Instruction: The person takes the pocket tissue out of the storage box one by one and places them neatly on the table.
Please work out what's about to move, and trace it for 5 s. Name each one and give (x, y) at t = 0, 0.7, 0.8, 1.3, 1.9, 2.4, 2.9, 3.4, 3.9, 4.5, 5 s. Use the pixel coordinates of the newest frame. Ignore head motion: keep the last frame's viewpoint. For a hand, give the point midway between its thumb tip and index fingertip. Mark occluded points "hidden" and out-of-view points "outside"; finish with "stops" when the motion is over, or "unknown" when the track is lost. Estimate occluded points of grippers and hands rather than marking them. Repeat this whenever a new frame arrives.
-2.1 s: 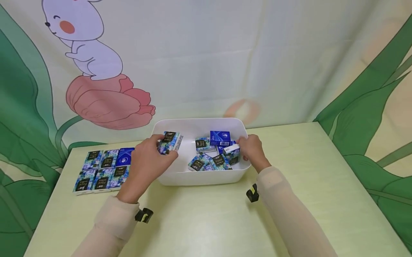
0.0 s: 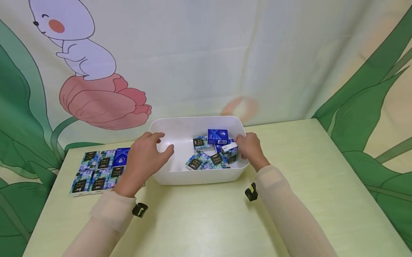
floral pocket tissue pack: (197, 161) (201, 160) (201, 160) (197, 149) (144, 154) (81, 179) (66, 205) (78, 200) (70, 208) stops
left hand: (168, 140) (196, 159) (195, 162) (190, 155) (147, 151) (90, 175) (76, 200) (95, 186) (178, 153) (210, 159) (208, 161)

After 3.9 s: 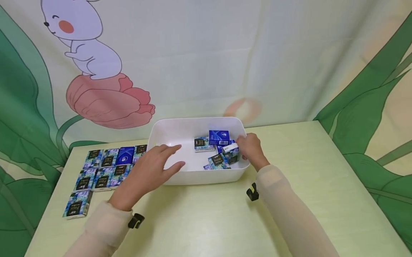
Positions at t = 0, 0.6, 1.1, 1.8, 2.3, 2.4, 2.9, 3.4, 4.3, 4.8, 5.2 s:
floral pocket tissue pack: (219, 161) (219, 161) (217, 163) (210, 158) (158, 148) (140, 151) (94, 197) (98, 198) (93, 200) stops
left hand: (180, 153) (211, 159) (210, 161) (203, 156) (160, 149) (145, 151) (100, 193) (107, 191) (201, 157) (209, 162) (204, 165)

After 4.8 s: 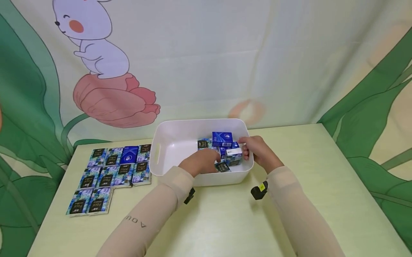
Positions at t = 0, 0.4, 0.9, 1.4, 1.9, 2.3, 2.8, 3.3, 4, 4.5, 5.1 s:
floral pocket tissue pack: (221, 166) (219, 164) (183, 149) (123, 174) (119, 197) stops
dark blue pocket tissue pack: (222, 139) (222, 139) (222, 139) (222, 139) (222, 139) (222, 139) (222, 139) (222, 139) (224, 139) (225, 142) (193, 132)
left hand: (212, 162) (207, 165) (179, 151) (128, 170) (121, 194) (127, 184) (167, 146) (195, 139) (214, 138) (214, 143) (189, 136)

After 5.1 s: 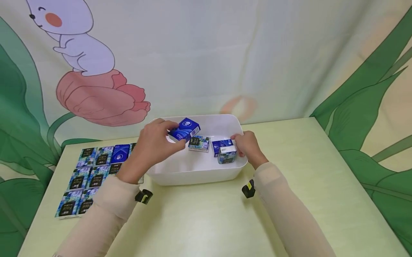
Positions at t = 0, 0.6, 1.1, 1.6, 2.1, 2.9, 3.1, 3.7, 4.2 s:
dark blue pocket tissue pack: (185, 130) (129, 158) (128, 197) (130, 192) (136, 198) stops
floral pocket tissue pack: (199, 143) (199, 143) (199, 143) (199, 143) (199, 143) (199, 143) (200, 144) (199, 143) (176, 133)
left hand: (180, 134) (132, 158) (132, 193) (139, 180) (175, 142) (190, 135) (191, 140) (191, 143) (171, 134)

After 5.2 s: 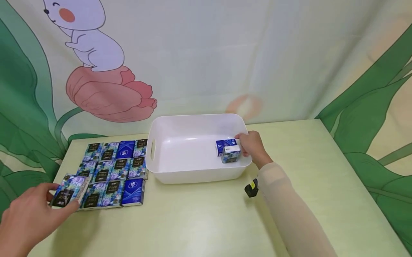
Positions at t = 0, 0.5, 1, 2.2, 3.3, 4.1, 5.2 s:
floral pocket tissue pack: (70, 191) (67, 222) hidden (66, 223) stops
floral pocket tissue pack: (231, 153) (231, 153) (231, 153) (231, 153) (218, 153) (147, 146) (88, 221)
left hand: (77, 189) (74, 224) (109, 177) (214, 142) (208, 153) (145, 149) (98, 212)

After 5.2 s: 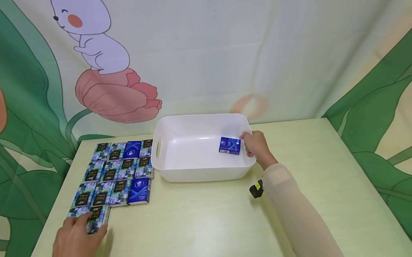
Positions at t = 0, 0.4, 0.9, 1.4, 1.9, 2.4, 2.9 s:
left hand: (106, 210) (142, 164) (183, 131) (204, 128) (216, 138) (223, 143) unknown

